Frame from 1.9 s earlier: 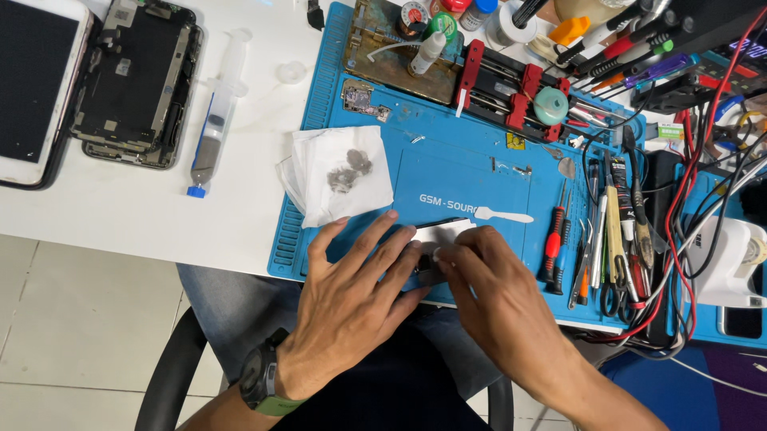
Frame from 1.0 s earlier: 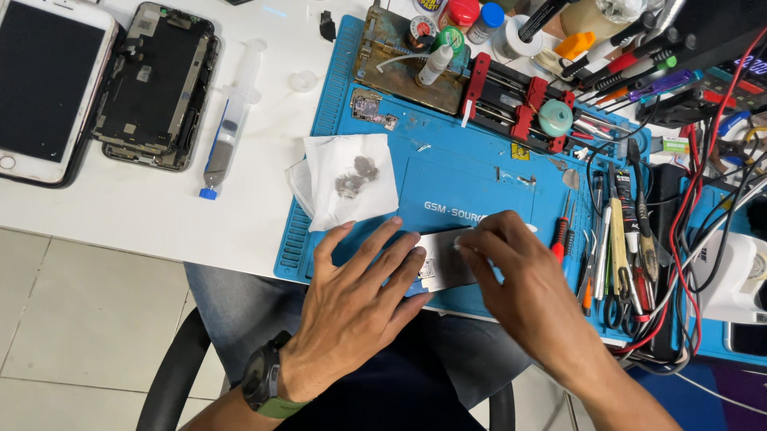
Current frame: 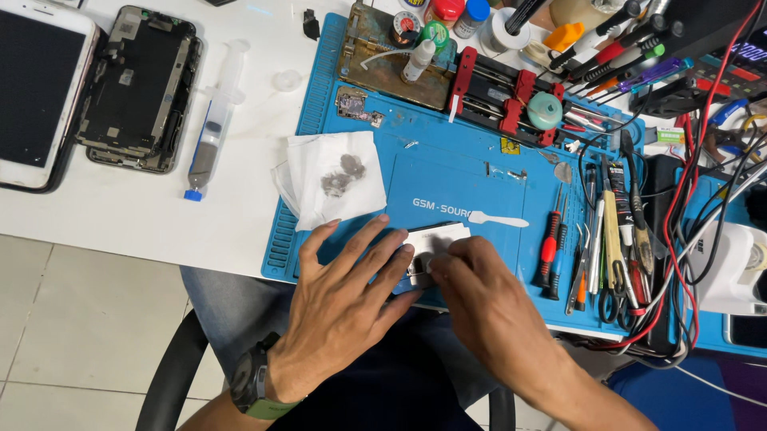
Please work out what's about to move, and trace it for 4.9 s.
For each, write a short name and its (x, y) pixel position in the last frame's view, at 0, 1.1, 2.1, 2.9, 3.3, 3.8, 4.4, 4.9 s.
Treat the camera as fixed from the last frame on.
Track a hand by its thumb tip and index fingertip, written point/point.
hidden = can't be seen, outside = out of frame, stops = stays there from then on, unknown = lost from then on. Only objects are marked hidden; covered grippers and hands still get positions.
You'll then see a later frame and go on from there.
left hand: (420, 288)/(411, 250) (418, 286)/(408, 254) (421, 296)/(411, 237) (422, 244)/(417, 207) (414, 233)/(415, 215) stops
right hand: (441, 277)/(436, 266) (437, 295)/(434, 292) (572, 238)/(581, 207) (449, 245)/(448, 212) (455, 252)/(455, 221) stops

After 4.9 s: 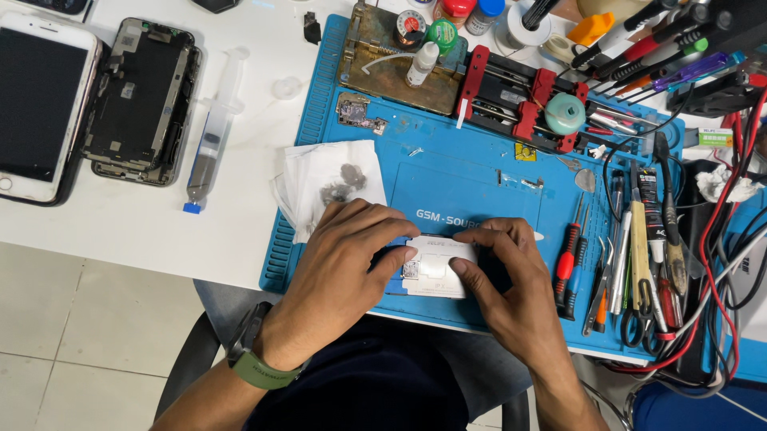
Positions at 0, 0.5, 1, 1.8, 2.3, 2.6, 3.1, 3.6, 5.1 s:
right hand: (456, 262)/(457, 239) (457, 262)/(459, 239) (456, 263)/(460, 240) (457, 264)/(462, 240) (458, 265)/(464, 240) (458, 265)/(466, 241) (458, 265)/(467, 241) (459, 266)/(468, 242) (463, 268)/(473, 246)

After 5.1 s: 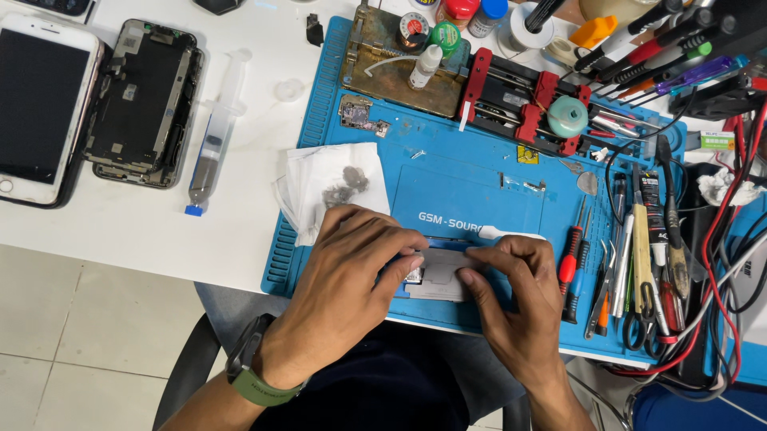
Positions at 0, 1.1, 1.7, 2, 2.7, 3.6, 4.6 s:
thin metal reballing stencil: (440, 274) (453, 169) (460, 178) stops
blue holder with phone logic board: (433, 269) (434, 277) (542, 416) (554, 429) outside outside (536, 427)
left hand: (418, 255)/(421, 249) (417, 310)/(413, 227) outside/(453, 416) outside/(479, 429) outside outside outside/(446, 419)
right hand: (466, 272)/(476, 250) (501, 159)/(487, 146) outside/(679, 373) outside/(705, 393) outside/(704, 396) outside/(718, 415) outside/(719, 418)

